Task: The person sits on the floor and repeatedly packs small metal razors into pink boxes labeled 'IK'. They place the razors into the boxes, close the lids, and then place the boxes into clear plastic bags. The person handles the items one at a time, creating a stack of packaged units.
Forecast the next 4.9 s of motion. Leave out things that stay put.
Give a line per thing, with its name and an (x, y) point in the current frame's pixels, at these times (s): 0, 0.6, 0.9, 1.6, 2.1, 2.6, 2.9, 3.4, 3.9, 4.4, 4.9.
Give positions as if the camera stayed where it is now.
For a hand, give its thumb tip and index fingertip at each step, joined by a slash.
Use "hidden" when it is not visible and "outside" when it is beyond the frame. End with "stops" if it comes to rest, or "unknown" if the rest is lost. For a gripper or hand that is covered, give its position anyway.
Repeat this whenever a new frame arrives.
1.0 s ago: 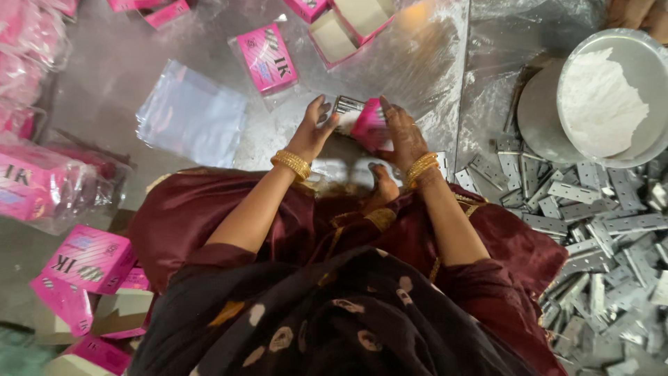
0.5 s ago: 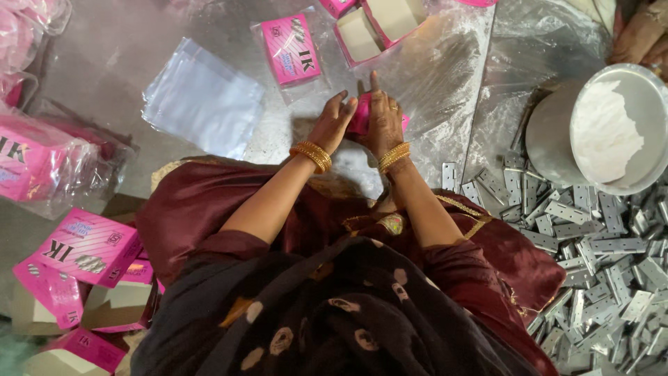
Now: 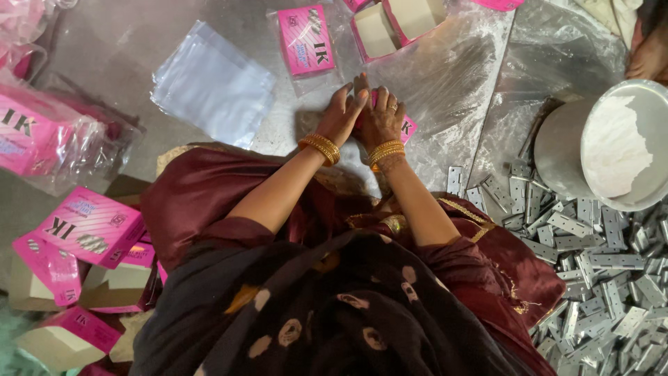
pink IK box: (386, 119) (374, 122) (369, 129) (397, 152) (397, 152) (397, 152) (397, 152) (397, 152) (397, 152) (397, 152) (391, 161)
clear plastic bag: hidden hidden (202, 89) (359, 117) (414, 124) (401, 163) (404, 190) (396, 206) (392, 203) (357, 177) (366, 166)
left hand: (363, 94)/(348, 83) (278, 71)/(268, 62) (243, 99)/(239, 94) (359, 108)/(356, 100) (424, 111)/(394, 117) (431, 128)/(397, 124) (424, 161)/(403, 150) (410, 140)/(399, 135) (382, 137)/(372, 142) (358, 133)/(359, 136) (362, 123)/(363, 125)
right hand: (350, 122)/(367, 84) (345, 131)/(378, 96) (378, 123)/(401, 96) (404, 154)/(432, 120) (425, 135)/(431, 112) (433, 133)/(436, 119) (428, 147)/(428, 132) (432, 151)/(433, 143) (451, 151)/(444, 150) (393, 144)/(395, 145) (399, 148)/(399, 154)

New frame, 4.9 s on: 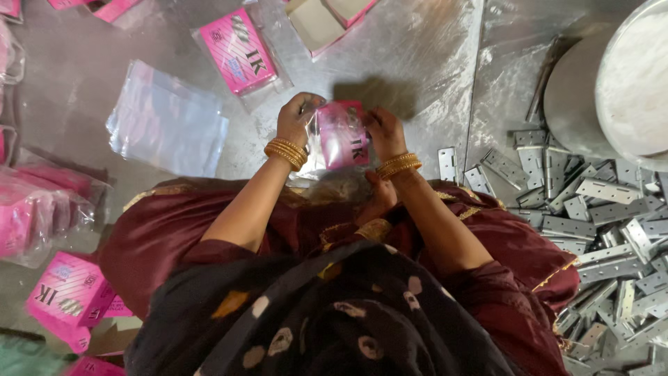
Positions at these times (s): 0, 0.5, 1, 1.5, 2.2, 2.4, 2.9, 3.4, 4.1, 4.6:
pink IK box: (341, 135) (344, 120) (339, 131) (361, 115) (352, 120) (348, 118) (355, 111) (353, 91) (317, 129) (180, 121)
clear plastic bag: (334, 146) (334, 140) (334, 134) (341, 124) (341, 107) (337, 110) (342, 109) (347, 93) (339, 120) (222, 92)
left hand: (316, 103)/(320, 105) (327, 96)/(329, 90) (313, 105)/(320, 93) (322, 98)/(321, 81) (308, 113)/(318, 96) (311, 117)/(314, 100) (317, 134)/(317, 116) (315, 105)/(317, 101) (327, 116)/(330, 123) (238, 102)/(212, 78)
right hand: (363, 119)/(366, 125) (375, 110)/(373, 117) (371, 116)/(363, 117) (369, 112)/(365, 112) (369, 115)/(360, 122) (363, 121)/(358, 131) (367, 135)/(376, 135) (378, 100)/(377, 91) (349, 110)/(351, 119) (413, 118)/(411, 105)

